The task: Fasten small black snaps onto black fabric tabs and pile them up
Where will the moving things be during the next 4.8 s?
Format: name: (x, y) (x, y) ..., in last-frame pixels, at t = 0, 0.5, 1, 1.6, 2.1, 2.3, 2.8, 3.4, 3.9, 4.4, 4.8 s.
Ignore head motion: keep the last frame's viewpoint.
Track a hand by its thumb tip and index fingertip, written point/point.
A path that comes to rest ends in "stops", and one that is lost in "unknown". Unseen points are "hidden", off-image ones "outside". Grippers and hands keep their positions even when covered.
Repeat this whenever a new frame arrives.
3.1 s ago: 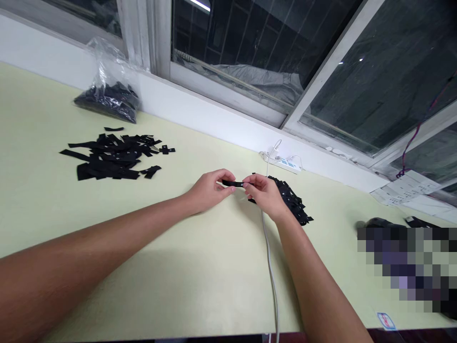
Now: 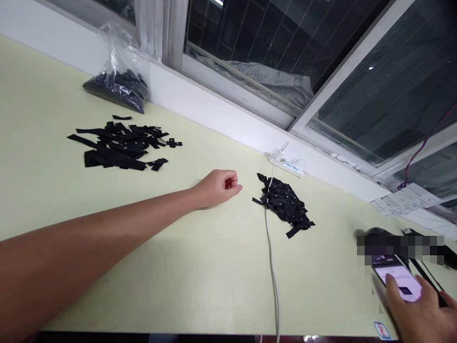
smartphone with lit screen: hidden hidden (387, 261) (394, 274) stops
black fabric tab: hidden hidden hidden hidden hidden hidden (238, 181) (239, 184) (242, 184) (249, 187) (246, 184)
left hand: (241, 188)/(231, 190) (247, 188)/(248, 167) (242, 176)/(232, 171) (183, 148)/(177, 144) (197, 149)/(196, 151) (218, 159)/(218, 161) (241, 183)/(238, 184) (242, 184)/(242, 183) (240, 180)/(241, 185) (238, 188)/(245, 187) (245, 189)/(242, 185)

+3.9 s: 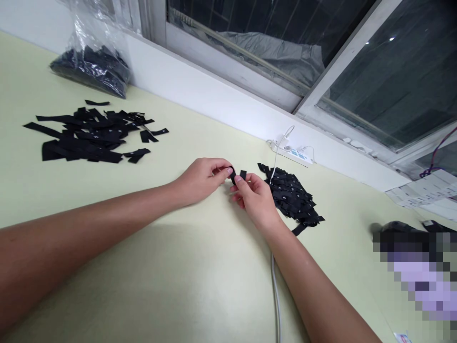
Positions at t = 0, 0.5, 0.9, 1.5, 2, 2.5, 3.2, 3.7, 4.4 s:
black fabric tab: (236, 176) (244, 179) (241, 176) (236, 178) (235, 183) (233, 190) (231, 191) (236, 185) (236, 186)
left hand: (233, 172)/(235, 177) (230, 181)/(239, 180) (239, 182)/(236, 177) (235, 179)/(232, 180) (234, 182)/(234, 184) (236, 188)/(237, 187) (231, 182)/(238, 187) (225, 176)/(235, 180) (223, 179)/(225, 186)
right hand: (234, 175)/(237, 184) (244, 172)/(246, 177) (237, 175)/(237, 176) (236, 177)/(234, 177) (234, 178)/(236, 182) (233, 187)/(236, 188) (232, 184)/(237, 180) stops

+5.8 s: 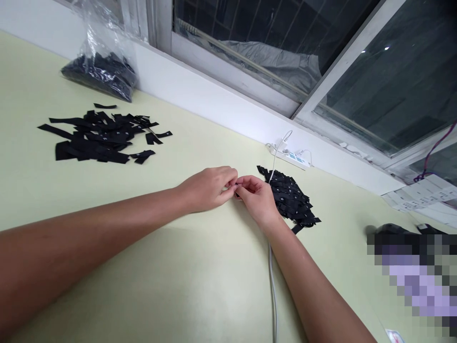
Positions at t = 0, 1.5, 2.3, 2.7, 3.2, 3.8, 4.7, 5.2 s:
black fabric tab: (236, 190) (236, 187) (234, 181) (235, 180) (230, 179) (230, 176) (230, 172) (230, 173)
small black snap: hidden hidden (237, 194) (237, 194) (237, 194) (238, 194) (231, 191) (240, 183)
left hand: (234, 188)/(230, 192) (225, 180)/(230, 184) (232, 187)/(244, 179) (231, 186)/(239, 180) (230, 178)/(230, 181) (230, 175)/(229, 178) stops
right hand: (235, 188)/(235, 184) (239, 191)/(237, 181) (235, 182)/(233, 183) (236, 184)/(236, 179) (245, 183)/(243, 182) (242, 193)/(239, 196) (238, 192)/(233, 192) (239, 187)/(235, 190)

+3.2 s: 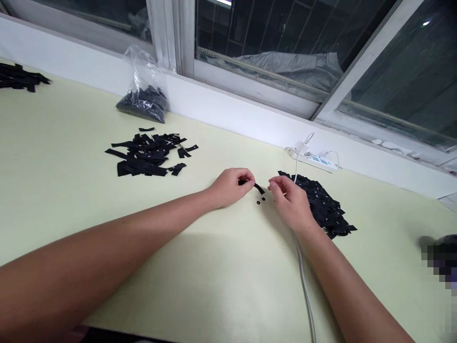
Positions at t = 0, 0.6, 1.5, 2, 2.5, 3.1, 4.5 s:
small black snap: (264, 198) (264, 199) (256, 196) (265, 188) (276, 179) hidden hidden
left hand: (254, 183)/(255, 186) (254, 180)/(254, 183) (253, 175)/(252, 179) (254, 177)/(254, 181) (260, 175)/(258, 180) (261, 179)/(261, 185) (262, 185)/(263, 187)
right hand: (270, 187)/(267, 187) (267, 198)/(264, 200) (263, 197)/(258, 197) (263, 192)/(259, 195) (278, 180)/(279, 181) (262, 188)/(259, 186) (261, 187)/(264, 185)

